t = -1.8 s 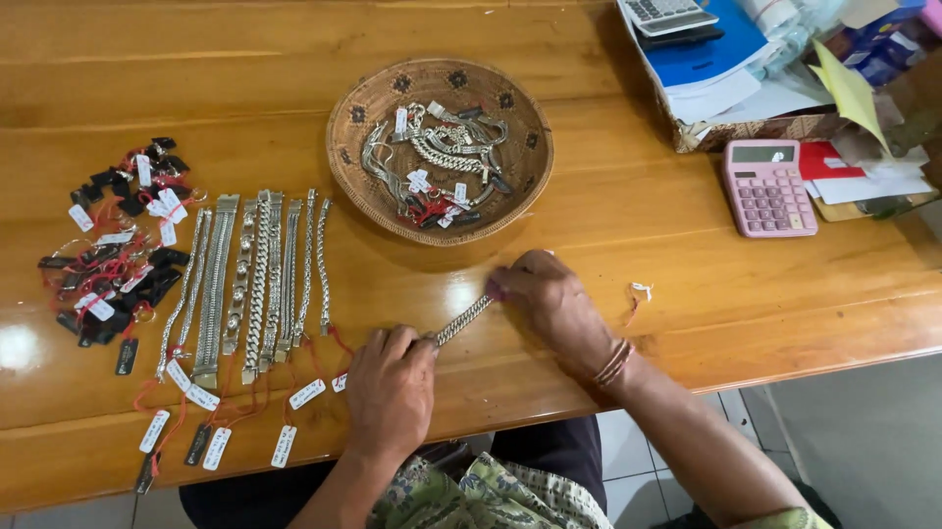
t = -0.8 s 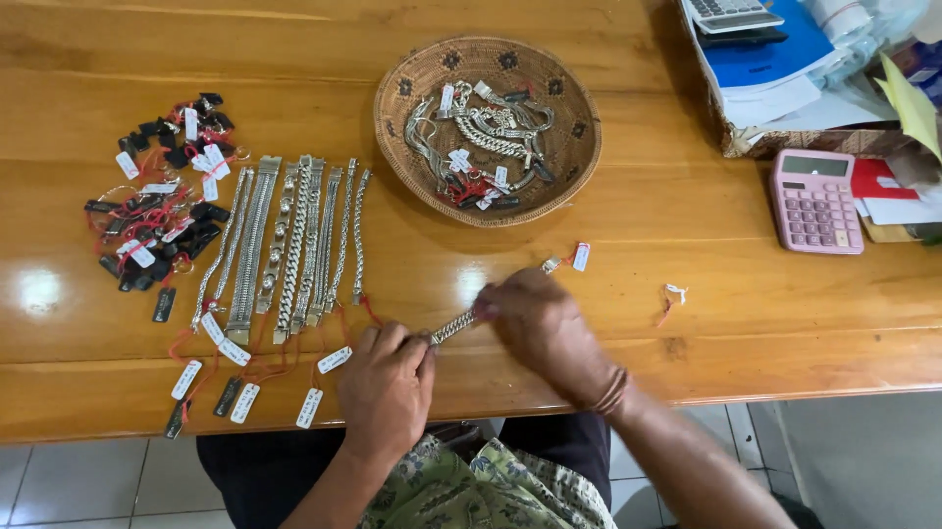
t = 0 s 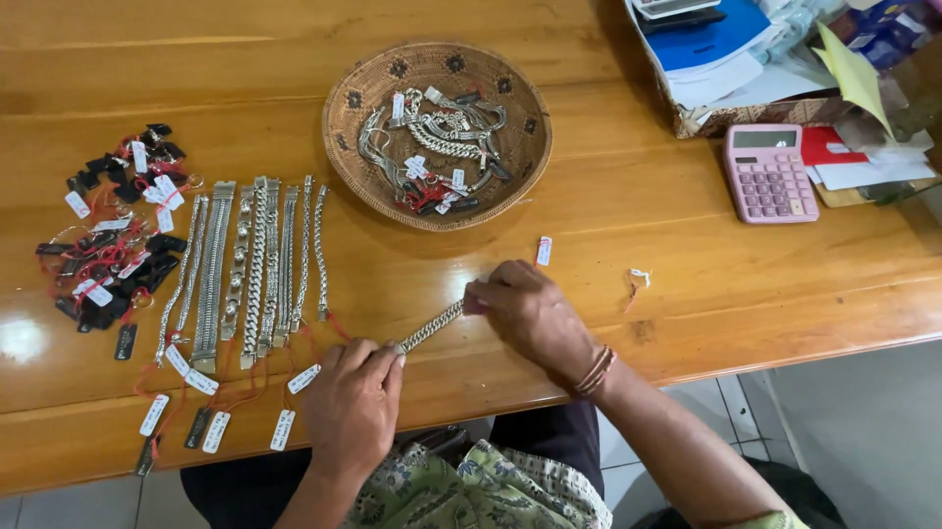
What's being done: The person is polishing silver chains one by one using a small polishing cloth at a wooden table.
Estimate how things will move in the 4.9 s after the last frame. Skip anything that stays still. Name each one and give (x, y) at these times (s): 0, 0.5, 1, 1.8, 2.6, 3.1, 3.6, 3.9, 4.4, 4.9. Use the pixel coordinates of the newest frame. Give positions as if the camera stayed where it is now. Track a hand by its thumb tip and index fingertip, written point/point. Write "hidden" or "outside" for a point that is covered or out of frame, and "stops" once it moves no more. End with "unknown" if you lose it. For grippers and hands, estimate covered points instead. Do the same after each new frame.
silver curb chain bracelet with tag: (455, 310) (470, 318) (479, 280) (523, 354) (463, 385) (466, 359) (480, 352) (496, 393) (494, 348) (494, 367)
small maroon polishing cloth: (474, 301) (536, 281) (500, 228) hidden (521, 317) (472, 288) (495, 284) (507, 323) (499, 326) (492, 329)
left hand: (401, 357)/(393, 344) (418, 322)/(414, 316) (487, 235)/(498, 224) (533, 301)/(539, 279) (492, 326)/(508, 319) (461, 261)/(481, 274) (487, 291)/(511, 262) (507, 296)/(518, 284) (501, 314)/(517, 307) (496, 315)/(507, 329)
right hand: (473, 299)/(473, 299) (545, 277)/(536, 269) (502, 243)/(498, 192) (546, 317)/(499, 277) (509, 328)/(504, 295) (466, 296)/(470, 293) (481, 299)/(463, 305) (490, 336)/(461, 351) (512, 317)/(487, 350) (520, 298)/(480, 345)

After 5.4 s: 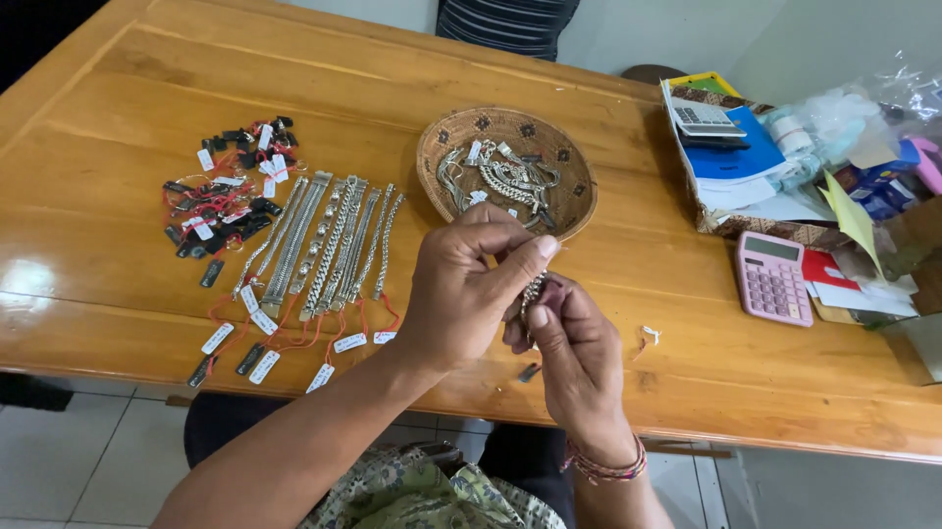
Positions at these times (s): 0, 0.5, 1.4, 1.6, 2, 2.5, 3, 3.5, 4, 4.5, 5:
silver curb chain bracelet with tag: (531, 291) (531, 287) (510, 334) (503, 344) (482, 355) (481, 325) (493, 357) (486, 330) (486, 332) (502, 349) (499, 319)
small maroon polishing cloth: (549, 298) (554, 302) (517, 291) (510, 304) (507, 367) hidden hidden hidden (505, 341) (508, 315) (575, 305)
left hand: (548, 245)/(537, 280) (541, 235)/(518, 286) (450, 276)/(508, 306) (454, 289)/(498, 337) (471, 291)/(515, 305) (471, 290)/(517, 305) (480, 294)/(514, 300) (480, 293)/(517, 288) (482, 292)/(515, 282) (495, 294)/(537, 291) (505, 345)/(524, 350)
right hand: (539, 309)/(529, 323) (538, 310)/(516, 312) (509, 303)/(485, 305) (504, 314)/(481, 321) (498, 376)/(471, 362) (477, 347)/(483, 340) (499, 324)/(496, 313) (493, 341)/(481, 343) (512, 357)/(505, 343) (518, 326)/(521, 317) (591, 315)/(589, 305)

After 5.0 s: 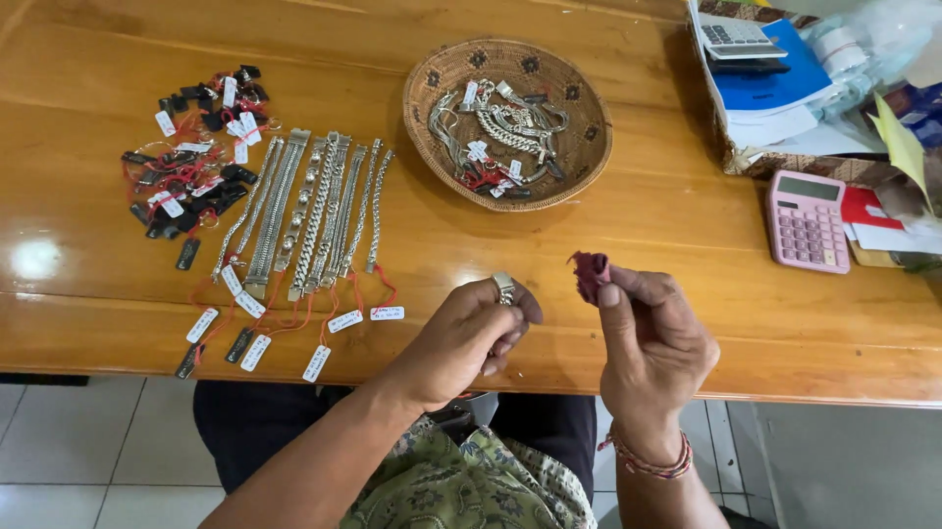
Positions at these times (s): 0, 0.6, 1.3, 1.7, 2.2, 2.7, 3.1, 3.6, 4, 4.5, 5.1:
silver curb chain bracelet with tag: (503, 291) (512, 300) (523, 312) (505, 316) (515, 314) (512, 296) (493, 308) (492, 309) (464, 296) (477, 306) (484, 309)
small maroon polishing cloth: (590, 275) (534, 321) (557, 280) (524, 289) (529, 287) (536, 293) (541, 314) (536, 328) (536, 317) (531, 315) (543, 328)
left hand: (512, 320)/(533, 324) (535, 349)/(505, 372) (528, 321)/(530, 350) (525, 321)/(531, 336) (522, 325)/(531, 334) (511, 306)/(525, 317) (525, 309)/(510, 330) (529, 313)/(517, 327) (494, 293)/(497, 305) (527, 304)/(523, 307) (527, 317)/(519, 335)
right hand: (610, 286)/(608, 274) (530, 331)/(530, 318) (574, 275)/(556, 294) (526, 301)/(519, 299) (531, 294)/(527, 312) (551, 281)/(521, 270) (562, 286)/(531, 277) (547, 322)/(558, 272) (559, 321)/(551, 315) (546, 311)/(536, 307) (552, 308)/(539, 315)

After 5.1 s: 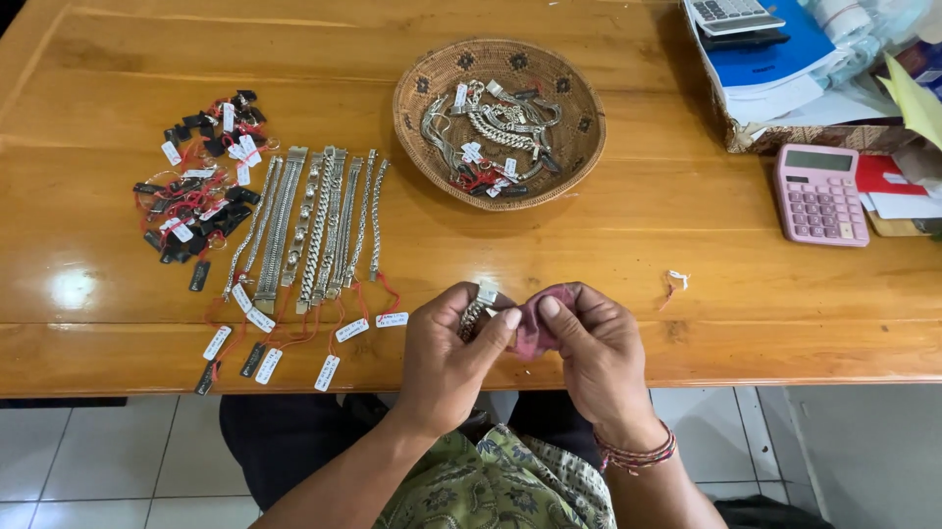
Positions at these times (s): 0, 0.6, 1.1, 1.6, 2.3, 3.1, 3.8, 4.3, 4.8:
silver curb chain bracelet with tag: (475, 309) (477, 305) hidden hidden hidden hidden hidden (504, 312) hidden
small maroon polishing cloth: (537, 323) (533, 320) (522, 314) (514, 322) (533, 296) (528, 305) (533, 305) (541, 293) (532, 294)
left hand: (517, 314)/(512, 332) (499, 310)/(509, 320) (517, 340)/(527, 353) (516, 332)/(513, 334) (515, 308)/(512, 294) (530, 341)/(546, 351) (519, 319)/(536, 341) (509, 318)/(513, 349) (512, 315)/(508, 347)
right hand: (546, 303)/(534, 311) (548, 310)/(543, 301) (540, 297)/(515, 314) (523, 311)/(517, 300) (535, 293)/(525, 280) (534, 301)/(536, 329) (528, 301)/(525, 309) (525, 302)/(525, 300) (520, 293)/(525, 303)

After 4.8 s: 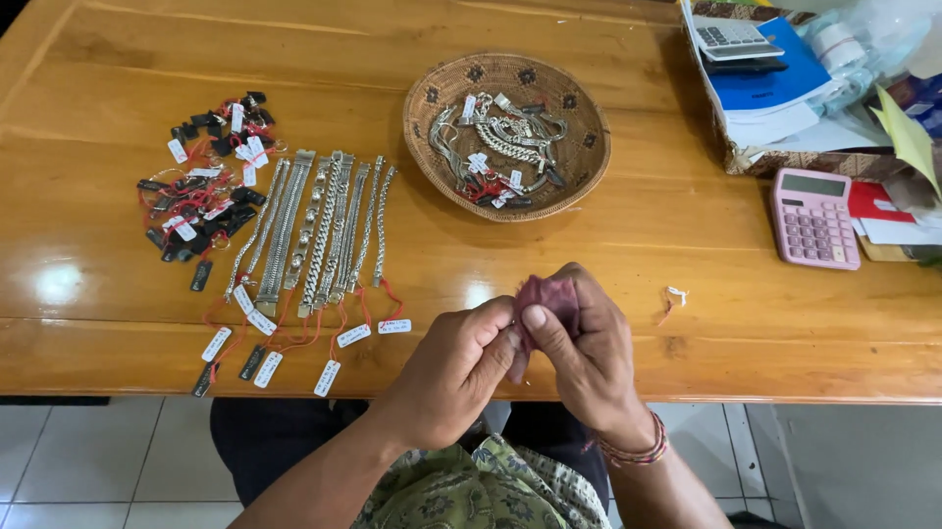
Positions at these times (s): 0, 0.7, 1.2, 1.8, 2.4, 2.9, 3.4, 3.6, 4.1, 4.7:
silver curb chain bracelet with tag: hidden hidden (474, 287) (513, 266) (527, 175) hidden hidden hidden hidden hidden
small maroon polishing cloth: (543, 309) (485, 321) hidden hidden (571, 188) (547, 162) (531, 203) (537, 209) (532, 206) (548, 196)
left hand: (525, 329)/(519, 361) (489, 373)/(509, 413) (470, 278)/(500, 283) (517, 264)/(539, 268) (526, 186)/(542, 208) (525, 177)/(532, 208) (521, 194)/(518, 214) (533, 207)/(533, 224) (518, 210)/(527, 208) (528, 200)/(528, 208)
right hand: (532, 308)/(536, 317) (497, 328)/(532, 342) unknown

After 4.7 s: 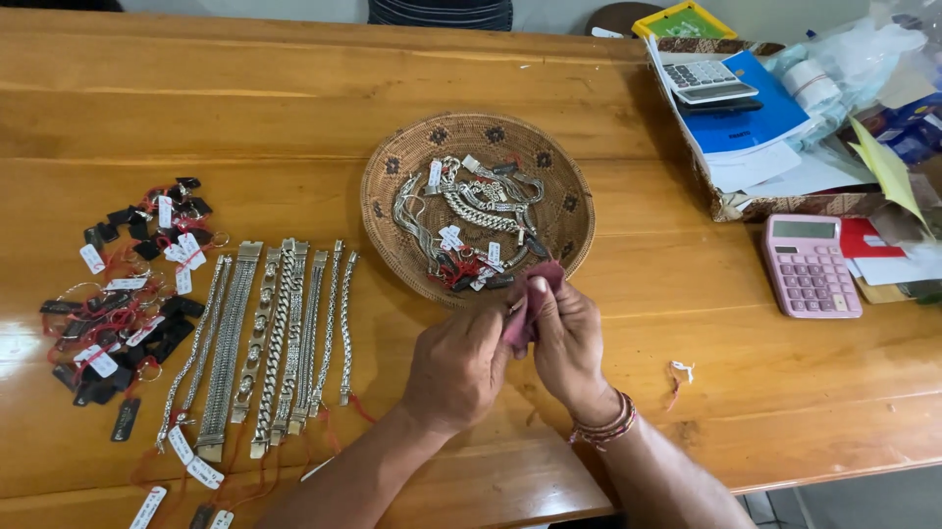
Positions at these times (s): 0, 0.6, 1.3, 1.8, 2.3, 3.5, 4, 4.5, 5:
silver curb chain bracelet with tag: hidden hidden (498, 339) (491, 330) (486, 343) (502, 323) (495, 319) (503, 326) (501, 298)
small maroon polishing cloth: (531, 301) (522, 311) (534, 305) (538, 303) (526, 317) (530, 302) (533, 300) (538, 293) (520, 333)
left hand: (509, 317)/(511, 322) (495, 306)/(510, 347) (500, 317)/(502, 361) (488, 308)/(498, 352) (492, 295)/(510, 330) (503, 317)/(523, 341) (511, 319)/(522, 333) (516, 328)/(522, 342) (499, 309)/(517, 317)
right hand: (529, 287)/(510, 306) (514, 302)/(503, 314) (520, 301)/(500, 310) (526, 294)/(494, 296) (492, 309)/(493, 298) (527, 287)/(515, 301) (516, 300)/(514, 310) (523, 288)/(514, 297) (504, 311)/(505, 275)

